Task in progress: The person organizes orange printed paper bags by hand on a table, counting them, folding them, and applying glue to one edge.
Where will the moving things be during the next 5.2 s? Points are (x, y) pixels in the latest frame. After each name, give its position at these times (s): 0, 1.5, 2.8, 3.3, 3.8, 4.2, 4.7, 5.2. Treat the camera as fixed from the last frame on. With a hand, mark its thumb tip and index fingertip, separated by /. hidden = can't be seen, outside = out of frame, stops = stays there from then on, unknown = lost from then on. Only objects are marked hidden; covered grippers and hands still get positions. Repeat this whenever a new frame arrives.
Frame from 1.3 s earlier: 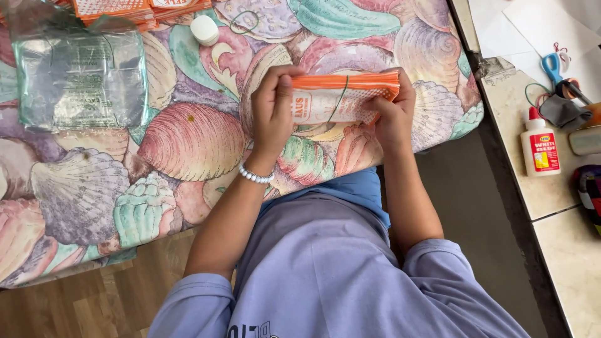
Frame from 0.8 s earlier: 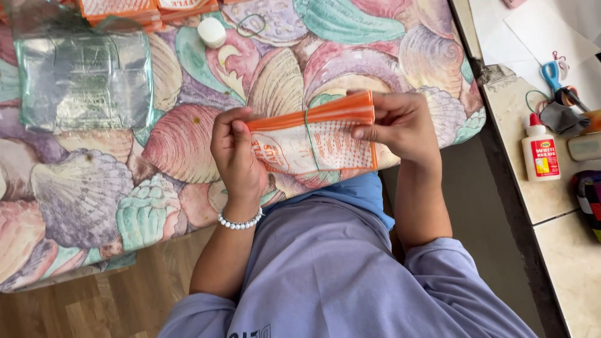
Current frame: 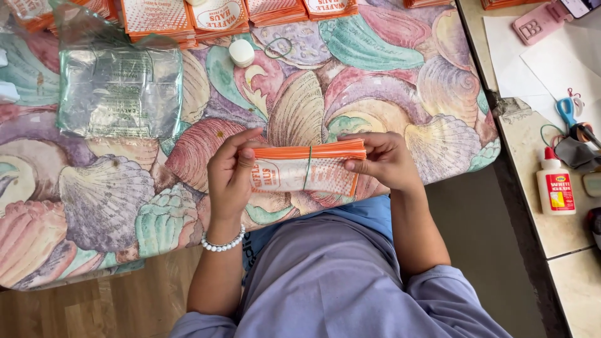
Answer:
rubber-banded bundle of orange paper bags: (308, 167) (322, 166) (300, 168) (296, 173) (284, 164) (292, 166) (312, 176) (290, 139)
left hand: (249, 148)/(261, 130) (358, 208)/(288, 129) (319, 180)/(285, 140) (316, 191)/(282, 142) (297, 189)/(269, 133) (302, 188)/(278, 134) (312, 214)/(325, 155) (302, 157)/(288, 112)
right hand: (343, 169)/(343, 146) (332, 227)/(346, 184) (318, 206)/(328, 184) (332, 205)/(331, 187) (312, 214)/(318, 198) (321, 205)/(324, 203) (346, 173)/(353, 126) (312, 163)/(315, 135)

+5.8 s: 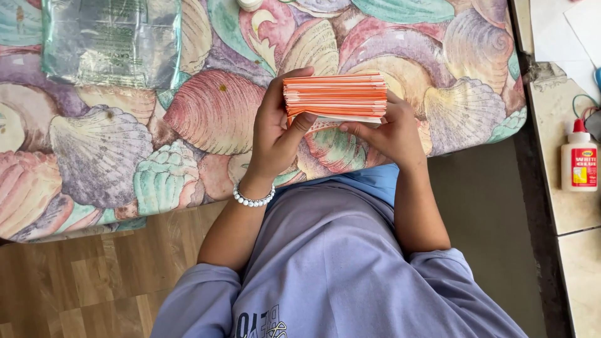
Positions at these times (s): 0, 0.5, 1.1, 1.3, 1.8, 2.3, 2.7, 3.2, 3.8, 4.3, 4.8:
rubber-banded bundle of orange paper bags: (335, 100) (340, 98) (339, 103) (340, 105) (337, 94) (329, 83) (328, 79) (329, 81) (326, 81) (328, 80) (324, 76)
left hand: (310, 108)/(302, 67) (282, 110)/(304, 74) (280, 89)/(306, 87) (278, 88)/(302, 91) (276, 102)/(295, 65) (296, 91)/(295, 54) (302, 83)/(294, 67) (307, 93)/(298, 74) (285, 82)/(295, 71) (285, 82)/(291, 89) (283, 81)/(287, 91)
right hand: (339, 125)/(350, 101) (369, 117)/(389, 112) (379, 126)/(378, 134) (382, 130)/(378, 137) (384, 123)/(413, 113) (368, 119)/(358, 119) (359, 111)/(387, 86) (359, 85)/(357, 67) (367, 108)/(356, 108) (353, 93)/(339, 70) (348, 81)/(337, 76)

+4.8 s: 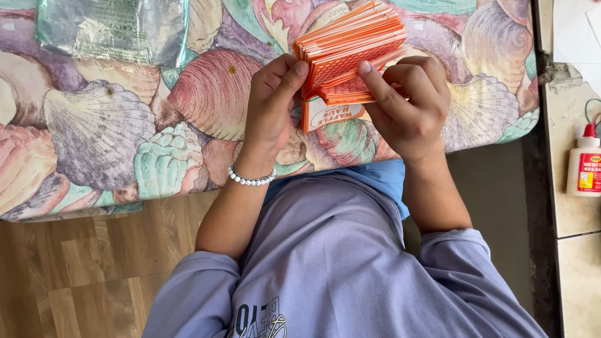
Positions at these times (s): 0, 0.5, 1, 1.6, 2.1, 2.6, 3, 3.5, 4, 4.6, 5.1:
rubber-banded bundle of orange paper bags: (347, 64) (346, 68) (350, 80) (362, 106) (360, 101) (362, 101) (368, 99) (368, 98) (363, 93) (354, 91) (349, 92)
left hand: (304, 67)/(306, 79) (308, 77)/(309, 86) (306, 74)/(304, 90) (315, 94)/(314, 105) (309, 89)/(309, 102) (311, 87)/(311, 102) (318, 96)/(319, 107) (325, 102)/(327, 106) (332, 102)/(333, 101) (322, 86)/(330, 83) (312, 80)/(321, 80)
right hand: (372, 71)/(364, 65) (358, 90)/(368, 86) (378, 118)/(381, 116) (363, 133)/(360, 127) (373, 140)/(360, 137) (372, 138)/(364, 138) (384, 130)/(377, 132) (385, 125)/(383, 128) (375, 125)/(371, 126) (373, 125)/(366, 125) (386, 135)/(377, 132)

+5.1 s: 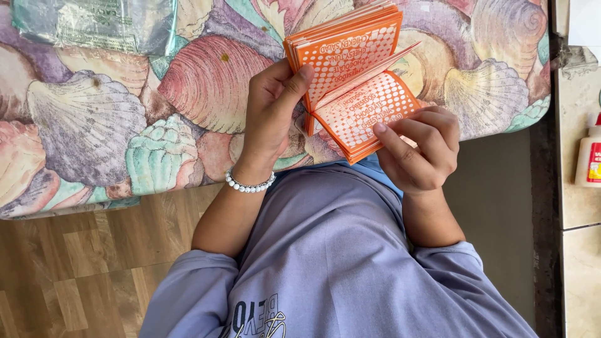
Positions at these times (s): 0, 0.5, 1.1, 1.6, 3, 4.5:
rubber-banded bundle of orange paper bags: (349, 83) (354, 94) (353, 77) (363, 86) (382, 74) (379, 75)
left hand: (309, 70)/(319, 70) (315, 89)/(323, 87) (313, 58)/(298, 92) (326, 82)/(314, 104) (376, 135)/outside (369, 124)/(369, 3)
right hand: (389, 129)/(379, 125) (385, 123)/(411, 97) (399, 105)/(388, 115) (396, 123)/(392, 135) (409, 89)/(420, 82) (416, 73)/(419, 53)

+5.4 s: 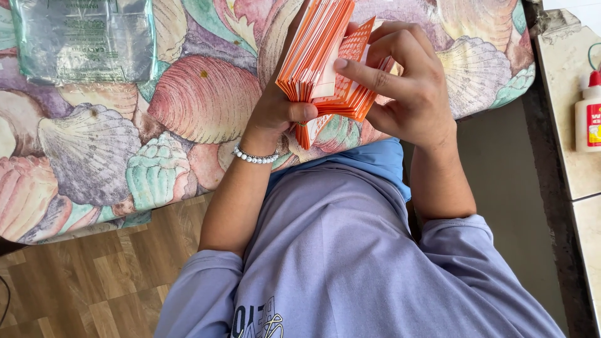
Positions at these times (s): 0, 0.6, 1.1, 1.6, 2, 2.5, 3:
rubber-banded bundle of orange paper bags: (327, 70) (324, 73) (324, 74) (319, 74) (319, 100) (323, 120) (294, 107)
thin stack of orange paper bags: hidden hidden hidden hidden (357, 90) (412, 56) (499, 20)
left hand: (319, 110)/(330, 45) (317, 109)/(327, 43) (314, 108)/(326, 51) (311, 104)/(324, 45) (319, 100)/(339, 25) (309, 79)/(368, 68) (286, 90)/(321, 55)
right hand: (347, 85)/(338, 62) (349, 82)/(340, 71) (355, 80)/(347, 69) (364, 78)/(351, 83) (389, 67)/(394, 70) (457, 31)/(479, 11) (547, 11)/outside

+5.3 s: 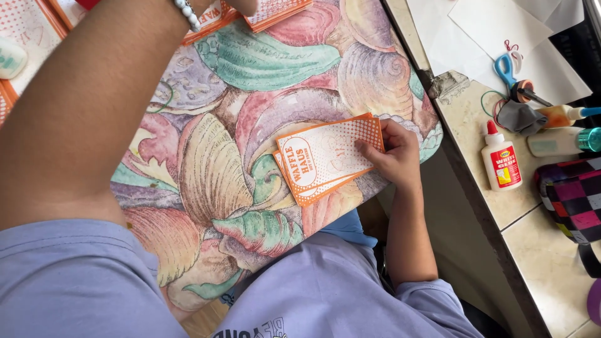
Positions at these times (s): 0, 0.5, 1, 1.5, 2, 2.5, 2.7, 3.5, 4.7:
thin stack of orange paper bags: (331, 157) (324, 153) (348, 143) (269, 170) (252, 188) (247, 197) (257, 169) (220, 183) (212, 193)
right hand: (356, 143)/(366, 133) (353, 141)/(362, 130) (373, 133)/(382, 126) (294, 170)/(311, 149) (288, 184)/(281, 163) (283, 190)/(277, 168) (303, 178)/(305, 161) (299, 180)/(280, 148) (233, 202)/(237, 172)

